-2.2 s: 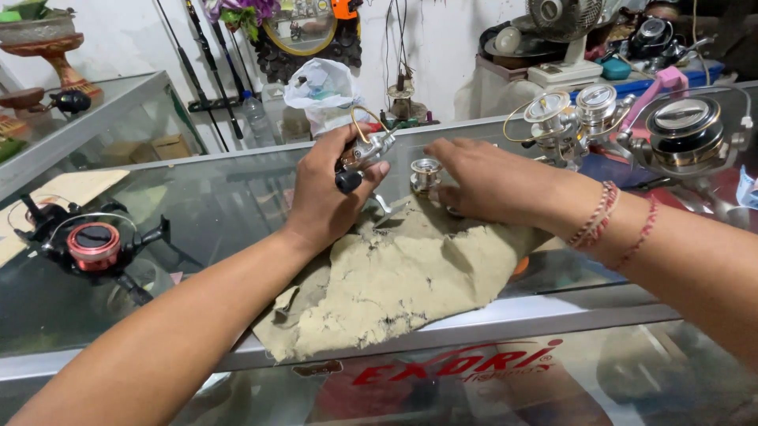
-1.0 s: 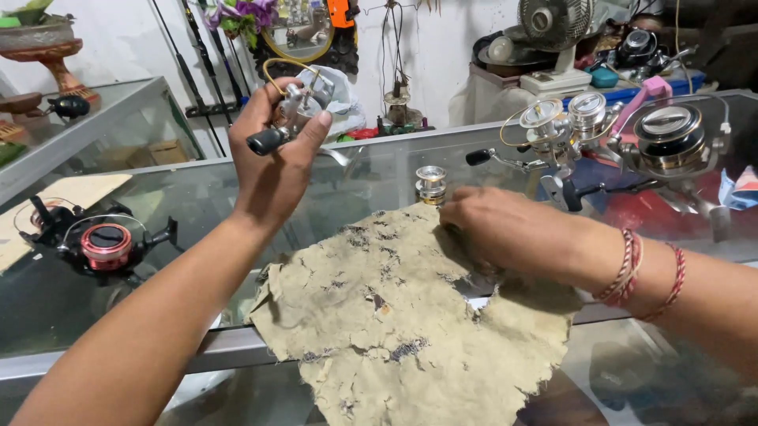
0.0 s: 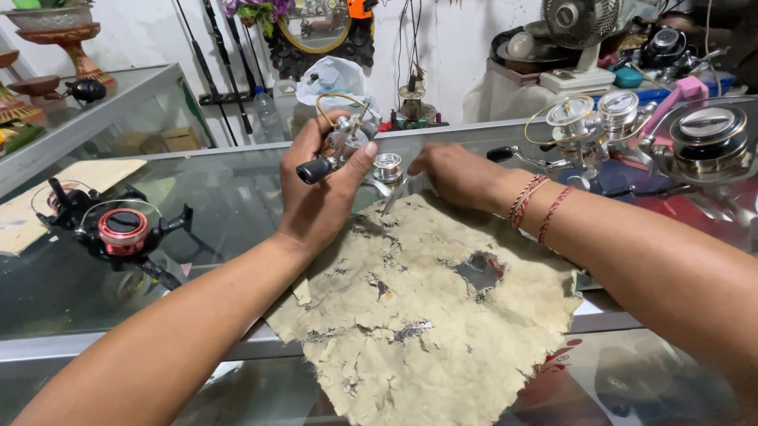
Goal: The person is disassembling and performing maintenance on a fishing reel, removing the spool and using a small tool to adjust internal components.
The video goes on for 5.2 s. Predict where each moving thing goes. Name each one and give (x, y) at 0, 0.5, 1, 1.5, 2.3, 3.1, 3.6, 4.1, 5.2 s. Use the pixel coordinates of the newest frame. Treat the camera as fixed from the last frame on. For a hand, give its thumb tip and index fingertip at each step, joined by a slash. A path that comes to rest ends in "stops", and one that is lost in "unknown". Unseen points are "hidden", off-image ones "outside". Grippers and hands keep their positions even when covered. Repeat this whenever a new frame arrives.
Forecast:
silver spinning reel with black handle knob: (347, 137) (363, 123) (396, 158) (410, 180) (397, 157) (397, 160) (359, 132) (349, 127) (360, 129)
left hand: (372, 140)/(345, 111) (393, 126)/(371, 102) (425, 170)/(405, 122) (433, 188)/(426, 149) (416, 173)/(399, 136) (419, 172)/(399, 137) (385, 139)/(357, 109) (379, 127)/(355, 102) (385, 136)/(363, 111)
right hand: (432, 170)/(412, 175) (431, 226)/(431, 213) (464, 173)/(461, 164) (438, 179)/(433, 162) (455, 169)/(452, 161) (450, 177)/(439, 177) (447, 174)/(438, 177) (449, 159)/(431, 168) (455, 173)/(406, 178)

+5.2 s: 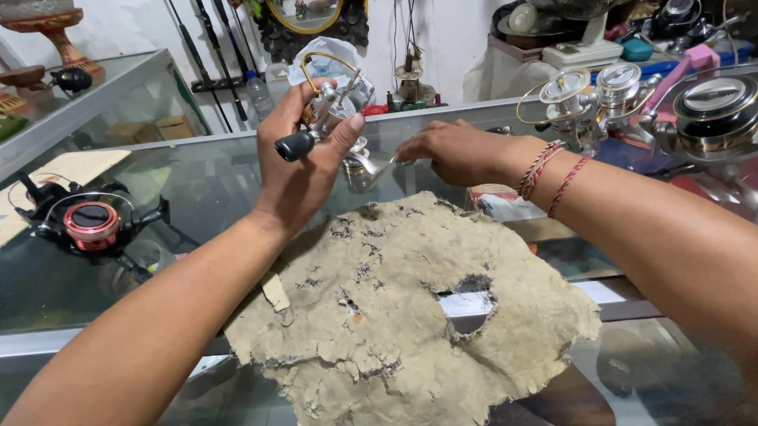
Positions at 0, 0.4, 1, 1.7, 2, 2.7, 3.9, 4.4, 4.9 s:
silver spinning reel with black handle knob: (333, 109) (333, 113) (330, 110) (339, 112) (338, 115) (346, 120) (364, 133) (362, 139) (355, 157)
tattered beige cloth: (410, 308) (410, 308) (410, 308) (410, 308) (410, 308) (410, 308) (410, 308) (413, 309) (437, 272)
small round black and silver drag knob: (403, 159) (396, 154) (384, 146) stops
left hand: (360, 116)/(336, 88) (365, 120)/(340, 91) (365, 118)/(335, 85) (371, 121)/(342, 90) (366, 119)/(338, 90) (374, 131)/(347, 99) (392, 149)/(371, 102) (389, 151)/(373, 103) (386, 153)/(372, 103)
right hand: (445, 155)/(394, 161) (449, 151)/(407, 161) (436, 164)/(424, 166) (433, 135)/(424, 139) (437, 140)/(429, 144) (433, 137)/(425, 138) (445, 212)/(444, 207) (432, 207)/(434, 186) (454, 118)/(459, 122)

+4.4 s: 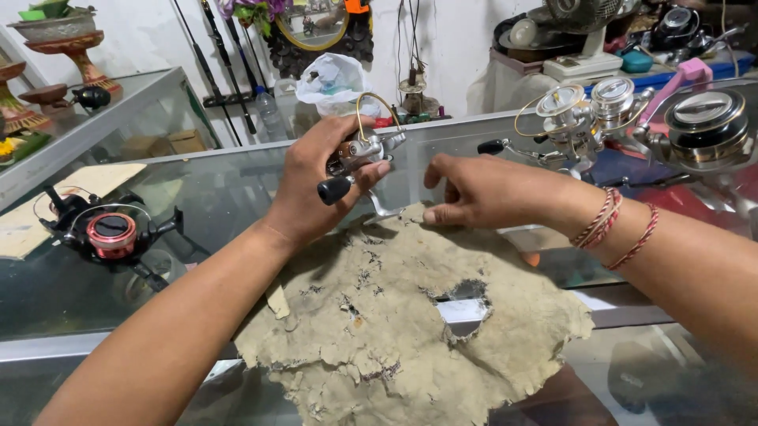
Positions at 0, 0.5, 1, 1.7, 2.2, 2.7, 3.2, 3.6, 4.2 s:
silver spinning reel with black handle knob: (362, 151) (356, 169) (380, 182) (383, 203) (364, 182) (357, 195) (364, 198) (360, 199) (294, 129)
tattered beige cloth: (411, 314) (431, 277) (426, 299) (426, 315) (431, 300) (429, 299) (438, 304) (435, 306) (421, 321)
left hand: (388, 162)/(373, 118) (385, 165)/(371, 118) (386, 203)/(394, 171) (401, 226)/(392, 203) (379, 210)/(368, 189) (380, 209)/(373, 197) (382, 214)/(373, 205) (378, 217)/(374, 209) (312, 137)/(310, 125)
right hand: (431, 215)/(434, 195) (450, 131)/(456, 135) (429, 160)/(416, 167) (395, 220)/(404, 213) (406, 207)/(381, 193) (403, 220)/(378, 220) (406, 232)/(392, 231) (396, 234)/(383, 233) (395, 231)/(379, 228)

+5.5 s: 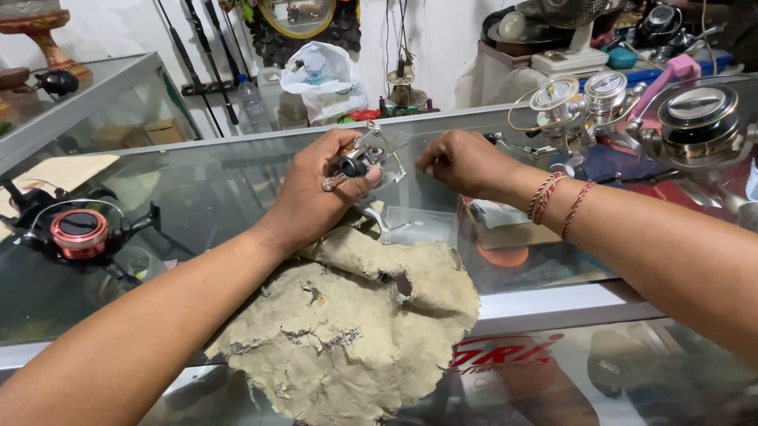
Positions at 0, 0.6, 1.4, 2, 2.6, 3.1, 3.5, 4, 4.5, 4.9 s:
left hand: (381, 170)/(371, 145) (382, 178)/(375, 152) stops
right hand: (431, 170)/(421, 168) (433, 171)/(427, 171) (434, 178)/(428, 179) (442, 162)/(431, 167) (445, 171)/(430, 174) (448, 167)/(424, 165) (432, 174)/(421, 174) (431, 176)/(417, 174) (427, 174)/(422, 175) (436, 160)/(427, 165)

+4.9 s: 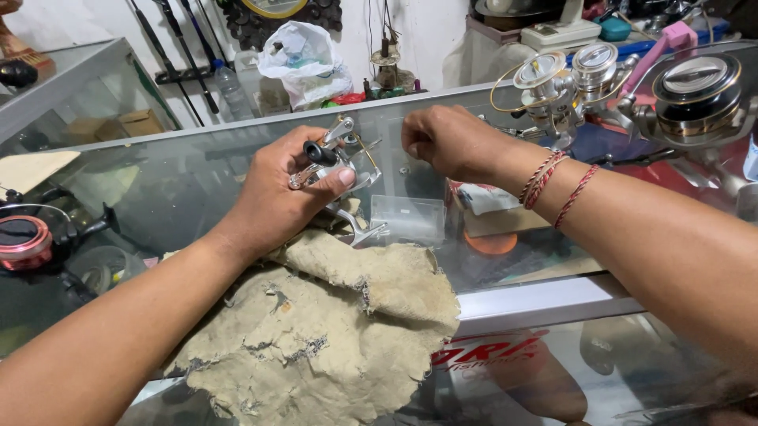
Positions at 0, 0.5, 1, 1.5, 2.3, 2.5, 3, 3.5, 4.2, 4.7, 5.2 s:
silver spinning reel with black handle knob: (335, 161) (336, 160) (337, 161) (338, 161) (338, 159) (336, 157) (335, 157) (335, 157) (337, 159) (348, 164) (304, 134)
tiny metal washer: (404, 170) (400, 166) hidden hidden hidden hidden (388, 128) (384, 133) (380, 126) (380, 138) hidden
left hand: (350, 174)/(343, 145) (350, 174)/(345, 146) (351, 177)/(347, 149) (350, 173)/(346, 149) (352, 172)/(346, 146) (355, 170)/(345, 137) (356, 174)/(339, 132) (358, 174)/(337, 130) (356, 172)/(336, 122) (367, 172)/(354, 131) (333, 144)/(297, 106)
right hand: (415, 146)/(405, 152) (409, 161)/(399, 165) (415, 170)/(404, 170) (411, 170)/(407, 172) (415, 179)/(411, 182) (404, 126)/(396, 116) (391, 129)/(381, 117) (385, 131)/(374, 124) (384, 122)/(378, 122) (371, 133)/(363, 131) (402, 152)/(398, 147)

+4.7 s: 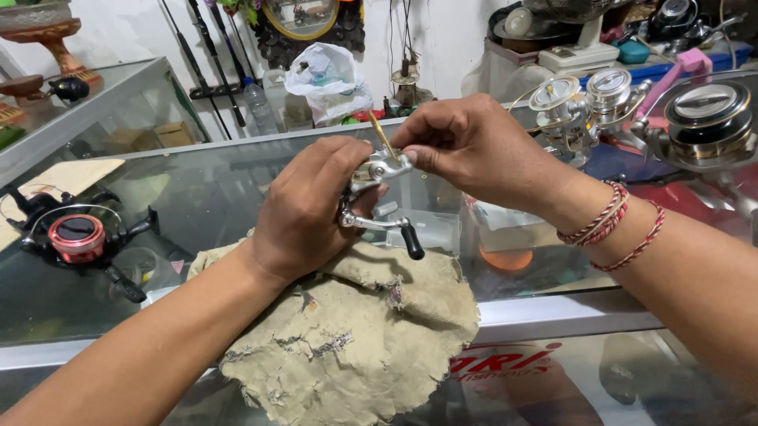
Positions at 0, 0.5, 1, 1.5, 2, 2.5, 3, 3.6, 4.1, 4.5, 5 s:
silver spinning reel with black handle knob: (373, 178) (333, 150) (336, 156) (340, 163) (344, 162) (347, 165) (352, 169) (354, 169) (352, 170) (292, 131) (278, 118)
silver reel spool: hidden hidden hidden hidden hidden hidden hidden hidden hidden (334, 161) (375, 169)
left hand: (390, 185)/(379, 148) (359, 159)/(329, 125) (357, 170)/(335, 138) (363, 174)/(342, 143) (364, 174)/(347, 148) (368, 178)/(350, 152) (374, 185)/(358, 152) (371, 186)/(359, 150) (378, 184)/(358, 141) (310, 135)/(286, 115) (295, 122)/(279, 108)
right hand: (395, 150)/(387, 148) (421, 168)/(418, 163) (426, 171)/(421, 172) (431, 173)/(422, 178) (432, 173)/(426, 175) (417, 139)/(416, 134) (400, 140)/(396, 135) (396, 143)/(393, 140) (384, 150)/(376, 142) (375, 144)/(370, 133) (373, 183)/(360, 167)

